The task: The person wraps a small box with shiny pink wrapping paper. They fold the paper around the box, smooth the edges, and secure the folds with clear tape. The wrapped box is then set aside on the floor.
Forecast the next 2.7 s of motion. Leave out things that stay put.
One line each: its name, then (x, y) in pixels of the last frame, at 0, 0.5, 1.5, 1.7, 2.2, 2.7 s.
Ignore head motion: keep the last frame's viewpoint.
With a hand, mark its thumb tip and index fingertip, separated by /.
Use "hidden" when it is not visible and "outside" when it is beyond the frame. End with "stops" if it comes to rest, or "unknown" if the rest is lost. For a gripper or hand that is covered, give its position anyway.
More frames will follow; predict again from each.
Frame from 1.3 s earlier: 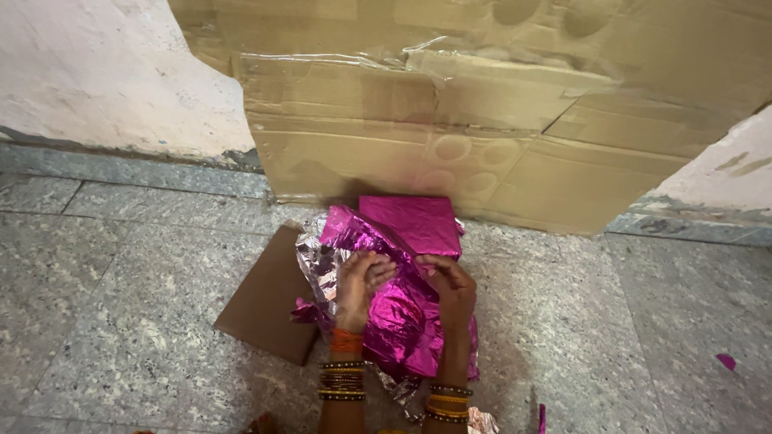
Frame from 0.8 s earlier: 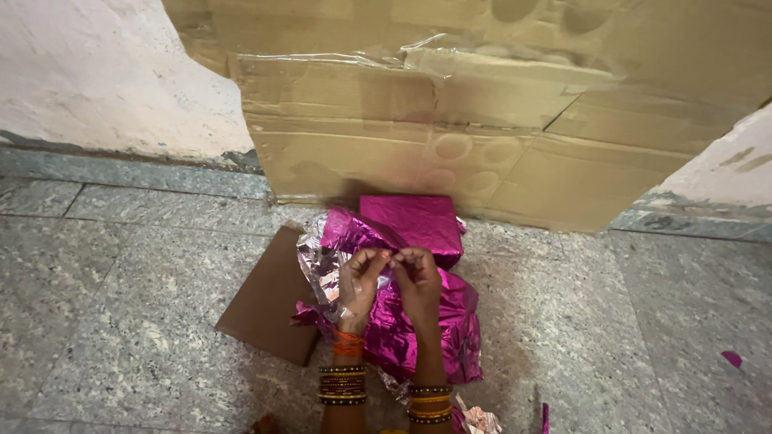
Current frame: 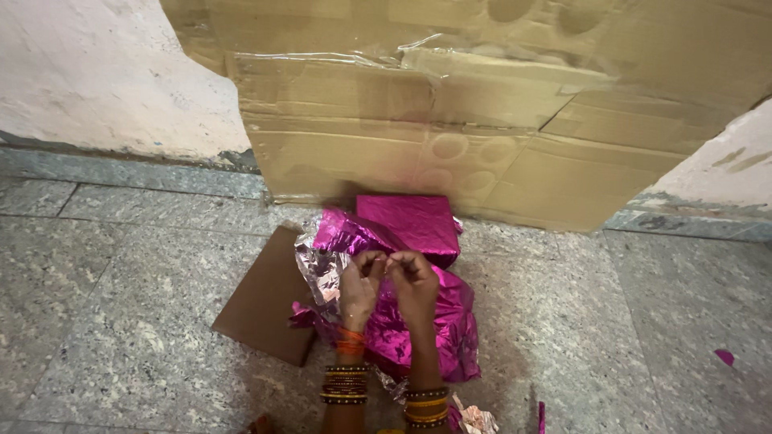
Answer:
shiny pink foil wrapping paper sheet: (391, 304) (391, 304) (382, 293) (366, 285) (365, 254) (361, 240)
small piece of clear tape: (387, 259) (358, 276) hidden hidden hidden hidden
left hand: (381, 259)/(382, 257) (357, 256)/(364, 250) (314, 258)/(327, 255) (300, 253)/(301, 250) (342, 248)/(324, 240) (410, 272)/(395, 247)
right hand: (392, 263)/(392, 258) (369, 284)/(364, 275) (464, 295)/(457, 293) (450, 292)/(442, 296) (452, 266)/(449, 263) (462, 262)/(447, 243)

